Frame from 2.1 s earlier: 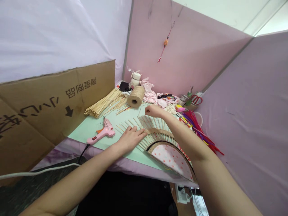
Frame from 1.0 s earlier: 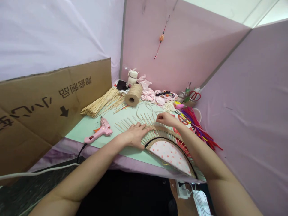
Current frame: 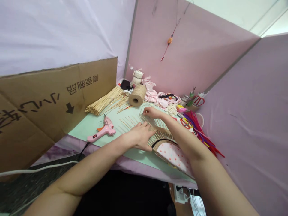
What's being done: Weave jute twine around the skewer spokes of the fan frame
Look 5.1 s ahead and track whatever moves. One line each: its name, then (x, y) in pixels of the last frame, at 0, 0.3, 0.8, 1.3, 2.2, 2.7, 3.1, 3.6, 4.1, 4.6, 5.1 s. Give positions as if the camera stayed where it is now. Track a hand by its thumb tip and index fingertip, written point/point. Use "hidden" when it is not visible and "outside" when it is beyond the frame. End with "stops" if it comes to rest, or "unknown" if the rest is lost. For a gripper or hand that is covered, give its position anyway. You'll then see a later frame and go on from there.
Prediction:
woven fan frame with skewer spokes: (173, 143) (174, 142) (173, 143) (172, 145) (177, 146) (184, 147) (179, 125) (166, 116) (157, 101) (161, 112) (161, 115)
jute twine strand: (142, 113) (142, 112) (144, 112) (160, 120) (157, 114) (157, 114) (201, 105) (211, 81) (254, 83) (229, 86) (195, 85)
left hand: (151, 150)/(156, 132) (153, 149)/(157, 131) (151, 151)/(156, 133) (147, 152)/(154, 134) (150, 143)/(145, 139) (167, 140)/(159, 129) (155, 107)/(151, 100) (147, 81)/(149, 74) (137, 59)/(140, 52) (148, 77)/(151, 70) (148, 77)/(151, 70)
right hand: (144, 114)/(144, 115) (144, 113)/(144, 113) (145, 116)/(149, 114) (163, 121)/(167, 122) (168, 136)/(175, 139) (174, 132)/(178, 137) (209, 110)/(202, 112) (228, 83)/(222, 88) outside/(273, 108) (253, 85)/(234, 87) (204, 84)/(204, 89)

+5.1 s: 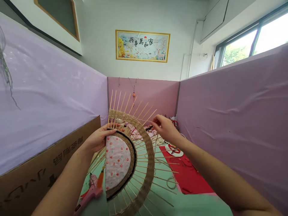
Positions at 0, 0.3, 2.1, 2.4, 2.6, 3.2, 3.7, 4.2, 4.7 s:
woven fan frame with skewer spokes: (135, 155) (133, 155) (147, 159) (148, 159) (149, 159) (148, 163) stops
jute twine strand: (152, 123) (166, 122) (154, 141) (152, 146) (152, 147) (150, 133) (151, 130) stops
left hand: (118, 131)/(119, 126) (115, 131)/(117, 126) (129, 136)/(129, 131) (131, 136)/(132, 132) (132, 137)/(134, 133) (135, 127)/(141, 123) (138, 126)/(141, 124) (140, 125)/(139, 120) (142, 127)/(146, 127)
right hand: (152, 123)/(154, 126) (168, 122)/(170, 125) (149, 143)/(146, 140) (146, 130)/(144, 131) (146, 134)/(145, 131) (147, 136)/(145, 132) (150, 131)/(148, 131) stops

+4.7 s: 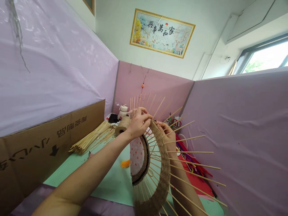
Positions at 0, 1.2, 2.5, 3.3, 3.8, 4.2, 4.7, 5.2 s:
woven fan frame with skewer spokes: (149, 154) (150, 155) (148, 158) (148, 157) (148, 157) (147, 157) (147, 158) (145, 159)
jute twine strand: (157, 123) (173, 115) (169, 147) (179, 118) (183, 119) (166, 148) (166, 165) (165, 168)
left hand: (149, 118)/(153, 119) (152, 119)/(153, 121) (151, 121)/(153, 124) (153, 123)/(153, 125) (153, 123)/(153, 125) (151, 122)/(151, 125) (148, 125)/(151, 119) (151, 130)/(156, 131)
right hand: (157, 125)/(155, 125) (181, 116)/(180, 118) (170, 148)/(169, 150) (184, 112)/(183, 115) (189, 117)/(189, 120) (169, 148)/(170, 152) (158, 162)/(157, 163) (160, 158)/(160, 161)

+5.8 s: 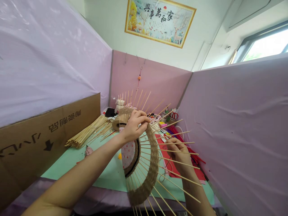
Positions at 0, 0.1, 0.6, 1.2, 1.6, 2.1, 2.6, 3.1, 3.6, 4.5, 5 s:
woven fan frame with skewer spokes: (140, 150) (141, 150) (140, 149) (140, 149) (141, 151) (141, 150) (140, 150) (140, 151) (141, 151) (140, 151) (135, 154)
jute twine strand: (164, 147) (164, 147) (163, 148) (177, 135) (178, 119) (160, 154) (158, 161) (159, 154) (181, 139) (159, 157) (154, 156)
left hand: (147, 122)/(151, 123) (147, 121)/(150, 123) (148, 122)/(150, 123) (149, 122)/(150, 123) (150, 122)/(151, 123) (149, 121)/(151, 124) (145, 128)/(151, 123) (152, 131)/(152, 132) (152, 130)/(152, 132) (149, 130)/(151, 131) (142, 136)/(147, 131)
right hand: (167, 141)/(169, 146) (166, 143)/(167, 146) (164, 146)/(163, 149) (183, 135)/(183, 140) (187, 117)/(184, 120) (161, 159)/(165, 165) (153, 165)/(157, 168) (159, 159)/(161, 164) (193, 139)/(190, 143) (150, 169)/(156, 179) (146, 168)/(150, 176)

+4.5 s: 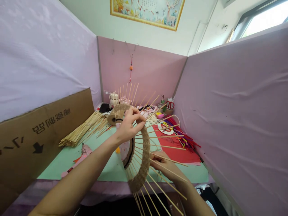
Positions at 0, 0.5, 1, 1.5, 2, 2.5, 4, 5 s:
woven fan frame with skewer spokes: (135, 144) (130, 147) (128, 147) (127, 147) (127, 147) (127, 148) (126, 149) (125, 151)
jute twine strand: (154, 147) (149, 147) (146, 151) (147, 154) (161, 133) (161, 139) (142, 157) (139, 150)
left hand: (143, 122)/(145, 123) (136, 128)/(140, 123) (132, 128)/(138, 129) (135, 129)/(135, 130) (135, 129)/(135, 131) (135, 129)/(136, 131) (136, 135)/(133, 131) (130, 139)/(135, 136)
right hand: (146, 159)/(153, 167) (142, 159)/(147, 166) (141, 155)/(145, 162) (150, 152)/(150, 158) (169, 131)/(167, 136) (171, 140)/(167, 140) (142, 162)/(143, 167) (135, 150)/(133, 149)

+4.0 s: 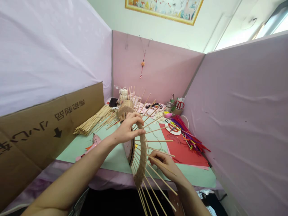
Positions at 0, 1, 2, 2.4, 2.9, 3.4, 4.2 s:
jute twine strand: (150, 153) (148, 145) (170, 154) (164, 161) (153, 158) (152, 156) (147, 146)
left hand: (146, 131)/(143, 126) (140, 133)/(145, 131) (143, 134)/(144, 136) (144, 133)/(144, 135) (143, 134)/(144, 136) (146, 144)/(142, 135) (142, 128)/(140, 130)
right hand: (150, 157)/(150, 162) (144, 145)/(142, 143) (176, 157)/(175, 160) (175, 174)/(173, 175) (154, 165)/(160, 174) (146, 162)/(149, 170) (143, 147)/(141, 148)

